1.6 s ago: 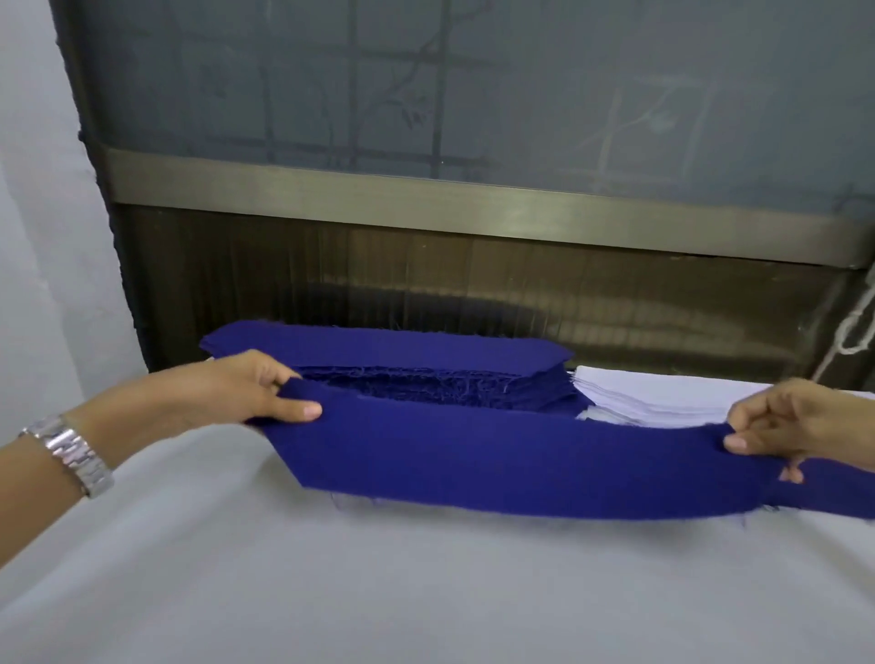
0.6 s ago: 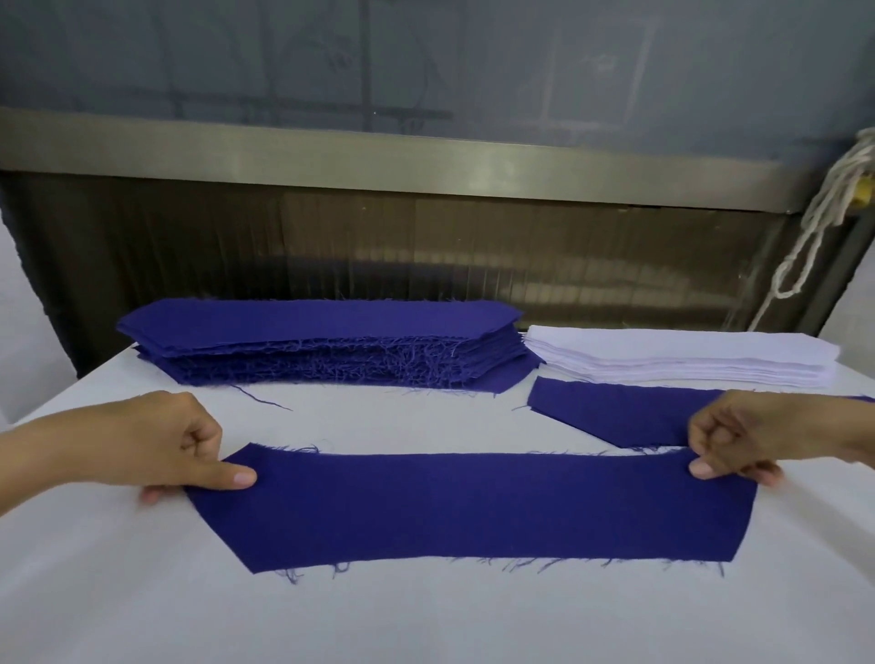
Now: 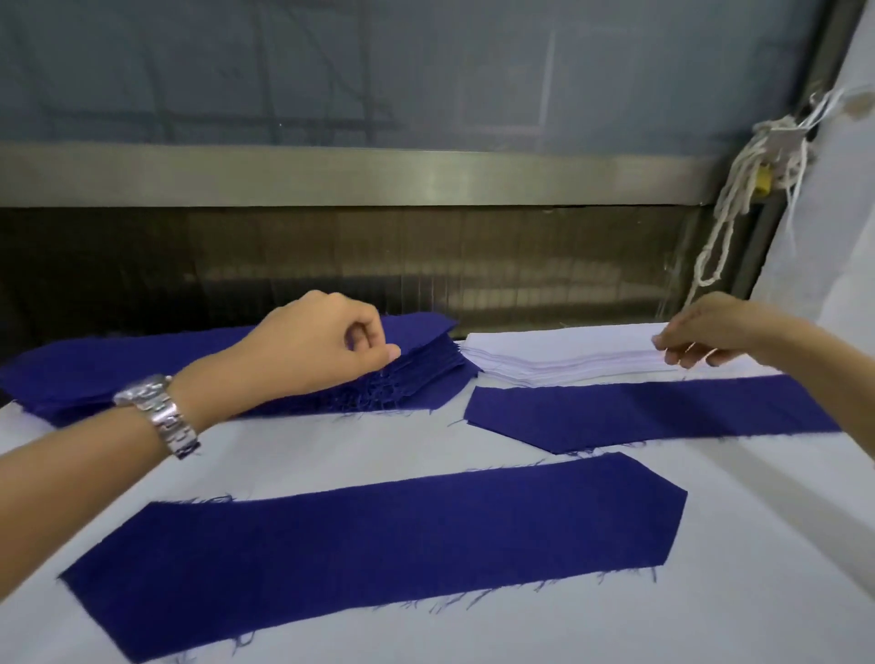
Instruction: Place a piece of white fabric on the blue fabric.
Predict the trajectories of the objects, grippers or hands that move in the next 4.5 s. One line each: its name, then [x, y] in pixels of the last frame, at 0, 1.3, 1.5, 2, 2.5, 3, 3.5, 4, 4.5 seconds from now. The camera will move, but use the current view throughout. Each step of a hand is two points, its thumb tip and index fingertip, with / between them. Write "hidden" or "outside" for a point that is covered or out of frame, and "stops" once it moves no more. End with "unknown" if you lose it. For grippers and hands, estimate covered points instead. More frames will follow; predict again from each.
white fabric piece: [588, 342] [597, 341] [597, 339] [598, 340] [606, 333] [605, 331] [613, 332] [623, 305] [520, 340]
left hand: [402, 349]/[381, 356] [498, 336]/[484, 339] [498, 336]/[484, 339] [497, 337]/[483, 339] [498, 340]/[489, 323] [497, 340]/[497, 328] [500, 336]/[493, 330] [492, 285]/[485, 289] [338, 315]/[338, 339]
right hand: [653, 341]/[663, 355] [732, 328]/[735, 345] [717, 327]/[724, 331] [730, 329]/[705, 303] [729, 316]/[748, 321] [737, 314]/[737, 322] [742, 320]/[756, 322] [764, 295]/[771, 296] [692, 328]/[725, 344]

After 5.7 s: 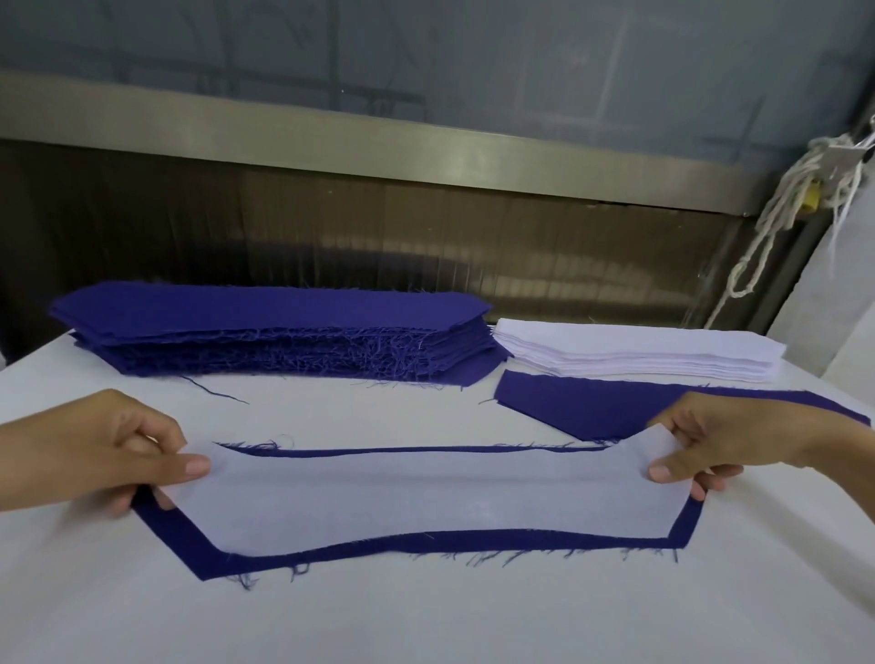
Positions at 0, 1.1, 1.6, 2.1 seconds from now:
left hand: [196, 469]/[171, 484] [194, 491]/[162, 491] [188, 481]/[143, 493] [172, 498]/[119, 500]
right hand: [648, 468]/[635, 464] [650, 473]/[637, 469] [649, 454]/[680, 475] [669, 466]/[688, 466]

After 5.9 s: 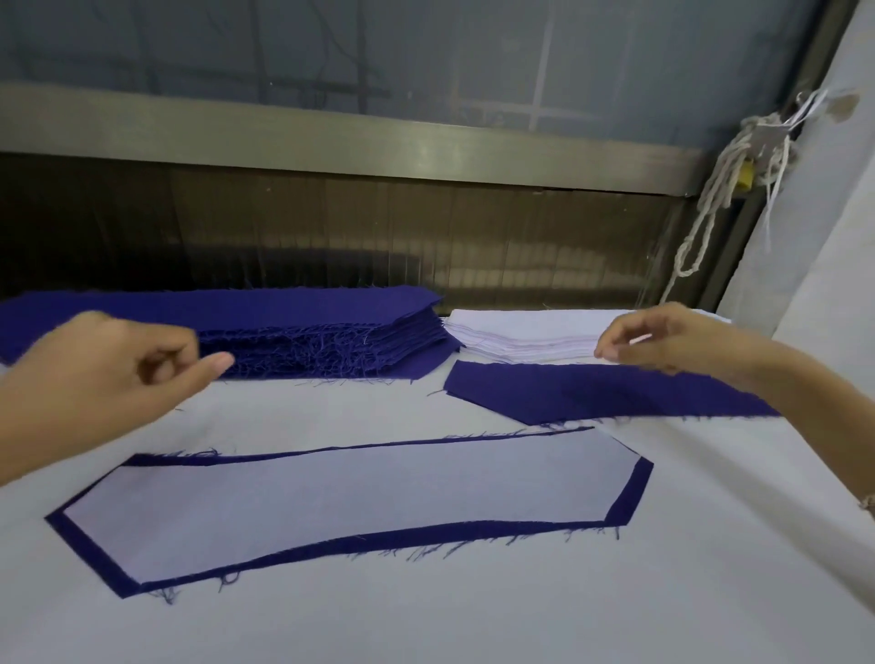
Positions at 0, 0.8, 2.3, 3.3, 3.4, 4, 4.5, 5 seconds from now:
white fabric piece: [567, 324] [588, 321] [594, 301] [399, 403] [389, 431] [378, 489] [379, 488] [393, 486]
left hand: [217, 361]/[170, 384] [485, 308]/[471, 315] [493, 282]/[481, 283] [167, 403]/[149, 431] [137, 436]/[136, 455] [134, 481]/[51, 507] [144, 476]/[97, 500] [145, 473]/[93, 503]
right hand: [598, 354]/[597, 360] [710, 312]/[712, 319] [730, 294]/[739, 290] [622, 366]/[632, 371] [608, 390]/[626, 390] [608, 447]/[616, 442] [605, 447]/[612, 449] [609, 445]/[608, 440]

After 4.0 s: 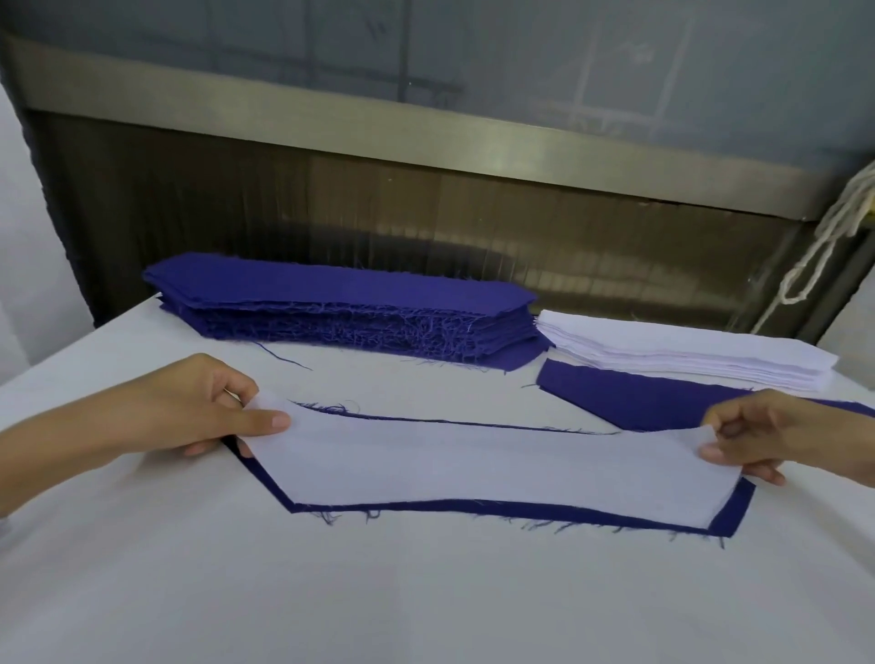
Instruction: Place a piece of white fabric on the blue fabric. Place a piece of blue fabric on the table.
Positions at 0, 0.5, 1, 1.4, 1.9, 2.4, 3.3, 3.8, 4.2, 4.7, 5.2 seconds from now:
blue fabric piece: [342, 285] [342, 285] [342, 285] [342, 285] [342, 285] [342, 285] [377, 293] [382, 289] [386, 280] [382, 266] [450, 320]
left hand: [292, 422]/[226, 432] [297, 419]/[249, 434] [299, 417]/[248, 436] [286, 410]/[241, 429] [271, 400]/[229, 424] [239, 274]/[233, 279] [252, 270]/[252, 265] [253, 273]/[251, 264] [254, 272]/[275, 249] [221, 225]/[217, 215] [264, 273]/[270, 271]
right hand: [706, 463]/[709, 460] [704, 462]/[706, 466] [699, 462]/[695, 458] [702, 463]/[702, 453] [709, 458]/[711, 458] [585, 333]/[579, 341] [508, 283]/[514, 287] [521, 261]/[523, 257] [531, 262]/[532, 256] [553, 246]/[551, 245] [658, 324]/[653, 324]

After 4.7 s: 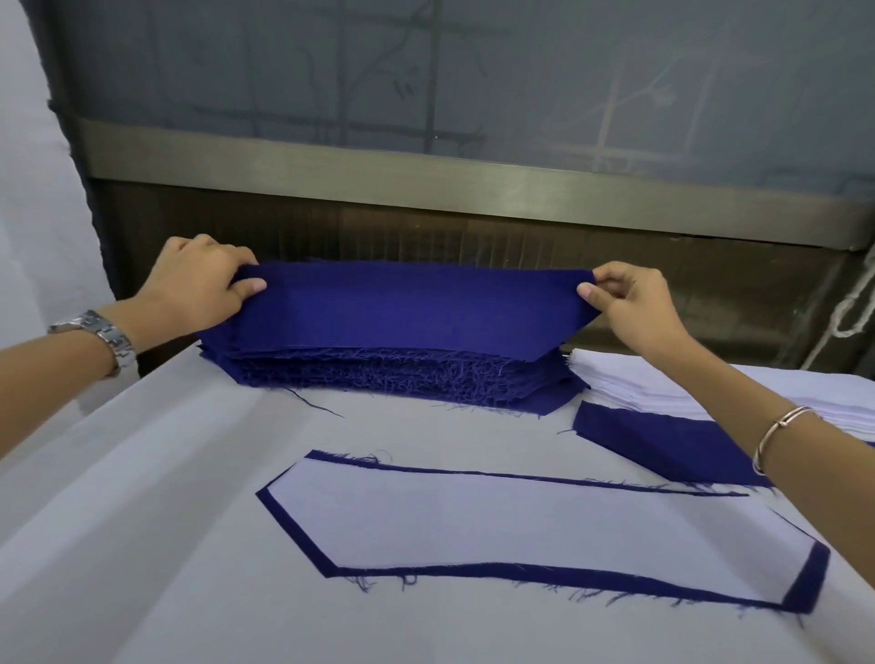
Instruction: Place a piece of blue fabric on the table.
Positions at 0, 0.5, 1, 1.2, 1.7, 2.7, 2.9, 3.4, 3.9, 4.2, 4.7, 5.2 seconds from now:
blue fabric piece: [410, 308] [486, 367] [540, 498] [537, 522] [535, 525] [529, 524] [524, 524] [512, 523] [518, 523] [525, 524] [523, 519] [525, 528]
left hand: [258, 276]/[255, 267] [299, 323]/[304, 320] [341, 445]/[327, 462] [329, 464]/[323, 483] [321, 482]/[286, 490] [317, 470]/[269, 485] [318, 471]/[268, 485] [293, 466]/[226, 467] [312, 492]/[302, 444] [313, 493]/[340, 426] [311, 494]/[339, 433] [321, 483]/[340, 457]
right hand: [583, 286]/[581, 285] [701, 365]/[696, 365] [781, 506]/[807, 514] [780, 527]/[800, 528] [777, 522]/[791, 518] [763, 501]/[773, 513] [762, 507]/[780, 515] [776, 500]/[802, 522] [755, 522]/[768, 522] [743, 515]/[719, 476] [767, 533]/[761, 528] [775, 547]/[748, 524]

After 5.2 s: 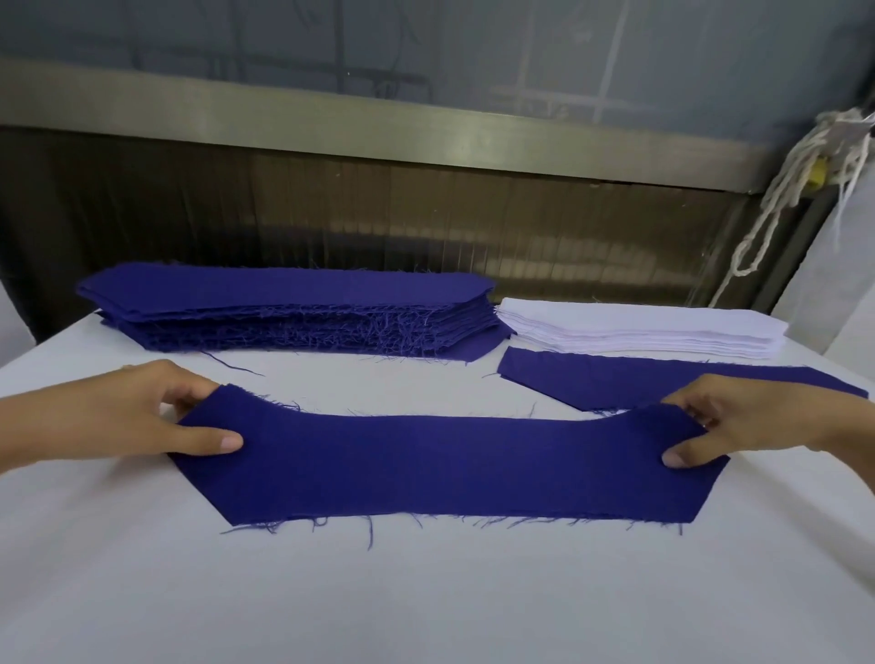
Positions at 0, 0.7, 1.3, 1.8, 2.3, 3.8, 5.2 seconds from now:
blue fabric piece: [448, 465] [557, 332] [659, 375] [659, 382] [665, 382] [665, 382] [643, 379]
left hand: [230, 439]/[259, 415] [399, 311]/[369, 338] [520, 339]/[500, 362] [515, 349]/[505, 373] [517, 354]/[514, 369] [519, 357]/[501, 383] [291, 265]/[288, 268]
right hand: [662, 458]/[645, 443] [750, 314]/[747, 315] [834, 366]/[862, 368] [842, 380]/[846, 392] [856, 380]/[857, 397] outside [520, 276]/[513, 281]

